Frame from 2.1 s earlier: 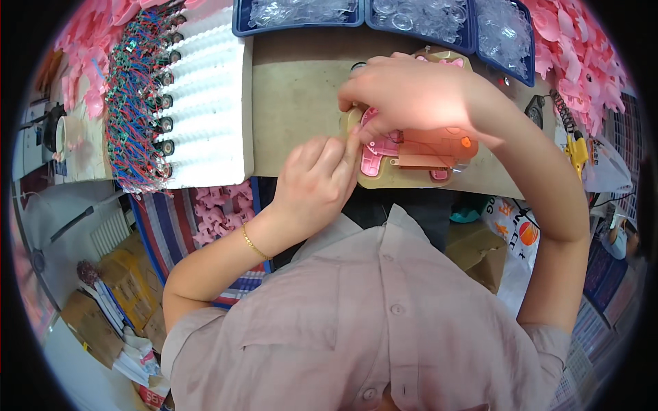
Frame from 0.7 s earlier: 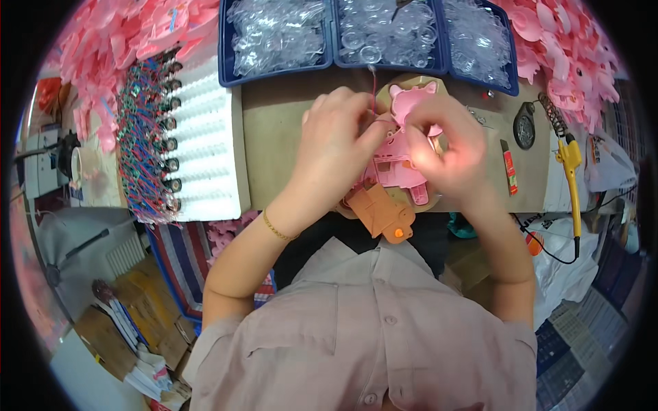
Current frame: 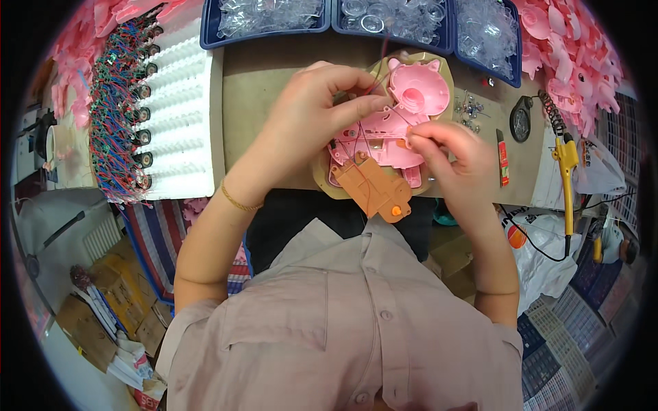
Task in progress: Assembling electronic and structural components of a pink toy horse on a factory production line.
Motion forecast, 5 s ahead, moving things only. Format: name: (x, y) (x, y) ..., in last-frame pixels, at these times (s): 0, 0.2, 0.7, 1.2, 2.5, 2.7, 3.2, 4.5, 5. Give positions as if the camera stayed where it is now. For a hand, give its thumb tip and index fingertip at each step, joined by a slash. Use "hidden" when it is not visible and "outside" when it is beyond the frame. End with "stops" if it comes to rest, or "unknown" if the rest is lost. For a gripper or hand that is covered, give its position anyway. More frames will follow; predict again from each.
orange plastic gearbox module: (374, 189) (374, 189) (374, 189) (374, 189) (383, 144) (392, 140) (408, 137) (412, 137) (398, 142)
left hand: (381, 108)/(375, 99) (380, 105)/(377, 97) (379, 110)/(378, 96) (391, 106)/(386, 96) (324, 174)/(339, 138) (363, 163)/(375, 116) (388, 155)/(397, 122) (381, 155)/(400, 122) (350, 119)/(348, 101)
right hand: (415, 142)/(413, 133) (387, 136)/(390, 127) (391, 136)/(392, 130) (390, 137)/(388, 123) (409, 166)/(398, 113) (428, 163)/(435, 112) (418, 164)/(429, 127) (419, 157)/(436, 124) (411, 87)/(401, 61)

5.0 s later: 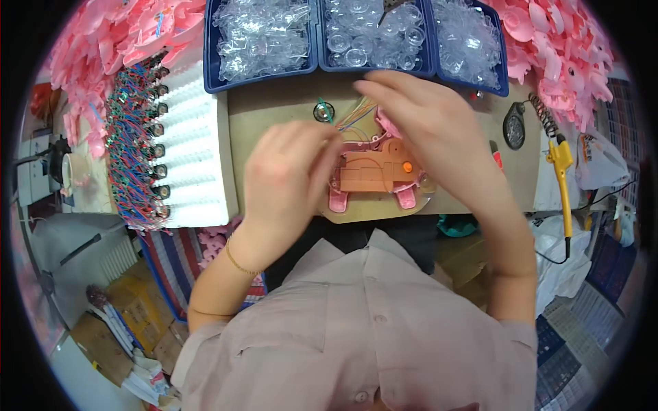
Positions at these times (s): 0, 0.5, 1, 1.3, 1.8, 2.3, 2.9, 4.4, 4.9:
small round speaker with colored wire harness: (324, 111) (324, 111) (324, 111) (329, 107) (338, 100) (421, 118) (417, 122) (395, 126) (399, 126)
left hand: (341, 153)/(338, 138) outside (324, 230)/(327, 191) (356, 141)/(350, 127) (362, 175)/(377, 156) (360, 143)/(356, 133) (361, 154)/(363, 131) (365, 159)/(364, 146) (362, 158)/(360, 139)
right hand: (394, 116)/(382, 94) (383, 123)/(376, 112) (393, 118)/(391, 104) (393, 134)/(393, 121) (342, 108)/(343, 91) (422, 122)/(406, 106) (416, 126)/(413, 106) (406, 129)/(409, 123) (428, 168)/(426, 150)

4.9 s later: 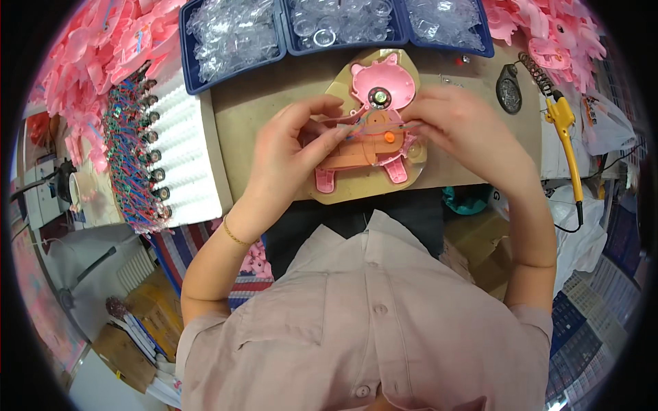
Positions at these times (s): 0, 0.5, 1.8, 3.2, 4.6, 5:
pink horse shell half with blue linkage: hidden hidden hidden hidden (292, 106) (280, 157)
left hand: (341, 133)/(339, 116) (378, 170)/(375, 153) (362, 183)/(373, 162) (359, 199)/(375, 171) (273, 132)/(232, 69) (259, 183)/(266, 141)
right hand: (413, 137)/(409, 119) (395, 192)/(394, 189) (413, 137)/(407, 123) (383, 18)/(383, 5) (420, 157)/(420, 125) (407, 143)/(382, 115)

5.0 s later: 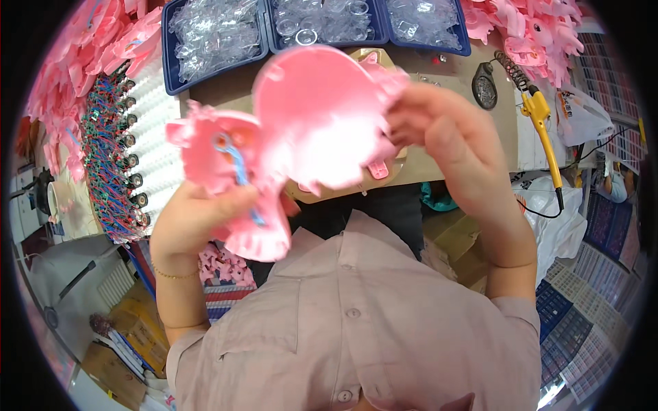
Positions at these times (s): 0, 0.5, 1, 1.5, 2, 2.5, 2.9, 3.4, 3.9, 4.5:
pink horse shell half with blue linkage: (265, 154) (260, 104) (313, 123) (310, 124) (318, 122) (419, 172) (385, 113) (381, 112) (328, 110) (325, 113)
left hand: (244, 182)/(249, 139) (244, 120)/(252, 111) (315, 161)/(306, 135) (318, 158)/(303, 137) (321, 161)/(306, 132) (345, 141)/(373, 106) (331, 166)/(338, 131) (327, 192)/(341, 148) (321, 186)/(333, 159) (321, 183)/(360, 152)
right hand: (401, 135)/(373, 110) (353, 191)/(347, 183) (343, 157)/(340, 146) (331, 147)/(334, 137) (338, 147)/(342, 139) (371, 165)/(340, 109) (369, 131)/(344, 107) (361, 120)/(349, 112) (380, 130)/(382, 121) (394, 115)/(396, 108)

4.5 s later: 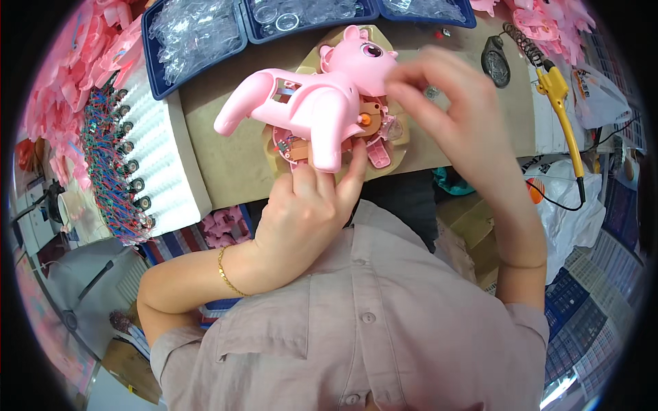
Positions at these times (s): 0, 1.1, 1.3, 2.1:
pink horse shell half with blue linkage: (314, 100) (325, 119) (325, 125) (331, 121)
left hand: (315, 175)/(356, 140) (336, 200)/(352, 168) (274, 204)/(280, 189) (159, 365)/(188, 370)
right hand: (384, 96)/(388, 88) (362, 146)/(305, 94) (368, 148)/(303, 98) (369, 150)/(311, 106)

